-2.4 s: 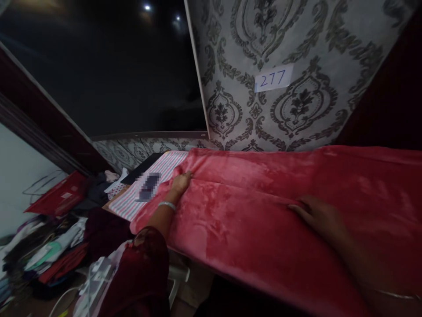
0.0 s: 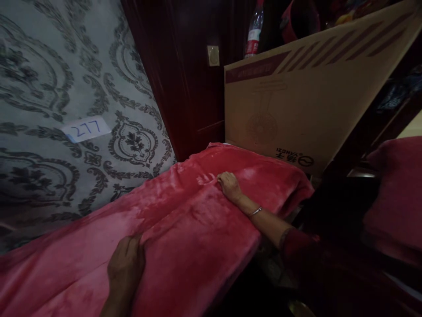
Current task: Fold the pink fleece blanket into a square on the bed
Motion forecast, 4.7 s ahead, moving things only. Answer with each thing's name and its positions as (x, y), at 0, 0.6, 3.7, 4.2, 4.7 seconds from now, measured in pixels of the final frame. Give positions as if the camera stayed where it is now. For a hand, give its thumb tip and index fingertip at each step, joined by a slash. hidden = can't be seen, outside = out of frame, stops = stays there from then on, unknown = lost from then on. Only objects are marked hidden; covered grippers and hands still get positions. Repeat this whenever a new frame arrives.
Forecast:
pink fleece blanket: (171, 233) (169, 239) (179, 255) (160, 226) (185, 223)
right hand: (217, 179)/(214, 181) (216, 187)/(219, 189) unknown

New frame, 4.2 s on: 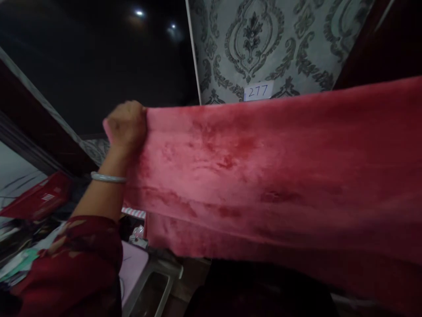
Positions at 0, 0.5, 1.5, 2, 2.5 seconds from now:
pink fleece blanket: (297, 176) (296, 194) (287, 195) (285, 197) (299, 198)
left hand: (144, 109)/(138, 114) (194, 155)/(193, 153) (175, 181)/(173, 181) (173, 203)/(171, 202) (171, 205)/(169, 204)

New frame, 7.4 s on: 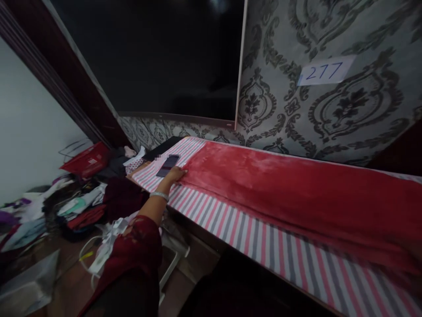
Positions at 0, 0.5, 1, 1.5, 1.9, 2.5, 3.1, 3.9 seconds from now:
pink fleece blanket: (320, 198) (324, 211) (325, 209) (315, 211) (307, 204) (317, 209) (323, 206) (303, 200)
left hand: (191, 172)/(185, 173) (184, 181)/(178, 182) (181, 182)/(177, 181) (177, 183)/(173, 187) (177, 185)/(173, 188) (215, 206)/(218, 202) (215, 198)/(222, 193) (210, 161)/(207, 155)

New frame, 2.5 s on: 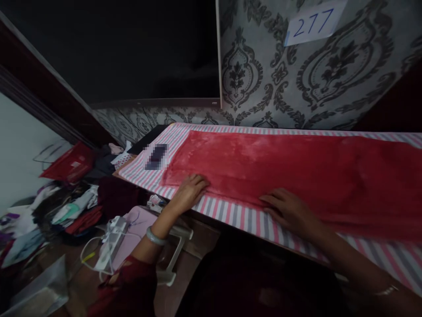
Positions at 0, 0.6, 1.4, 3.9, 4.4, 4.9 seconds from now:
pink fleece blanket: (307, 176) (312, 173) (292, 171) hidden (281, 160) (299, 149)
left hand: (207, 190)/(210, 186) (206, 182)/(213, 177) (198, 146)/(195, 141) unknown
right hand: (267, 204)/(259, 199) (260, 193)/(253, 189) (237, 174)/(234, 160) unknown

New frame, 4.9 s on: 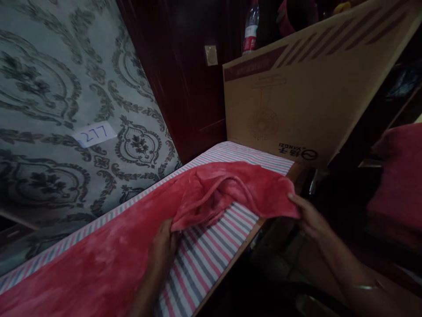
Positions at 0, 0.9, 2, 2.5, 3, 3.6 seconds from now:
pink fleece blanket: (145, 229) (154, 216) (147, 214) (156, 207) (165, 219) (131, 257)
left hand: (175, 228)/(179, 224) (149, 228)/(144, 222) (44, 125)/(43, 137) unknown
right hand: (285, 194)/(283, 194) (231, 128)/(235, 129) (242, 168)/(239, 171) (242, 145)/(239, 143) (254, 185)/(251, 173) (217, 193)/(211, 184)

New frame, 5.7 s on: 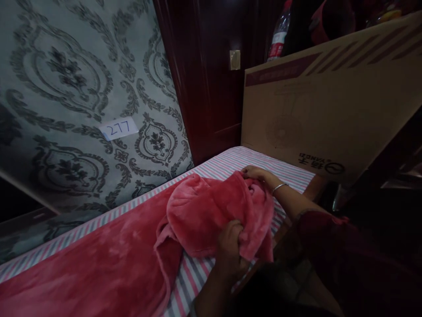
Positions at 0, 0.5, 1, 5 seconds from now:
pink fleece blanket: (155, 242) (157, 235) (159, 233) (204, 203)
right hand: (242, 176)/(242, 175) (243, 159)/(244, 161) (255, 164)/(254, 167) (270, 135)/(268, 133)

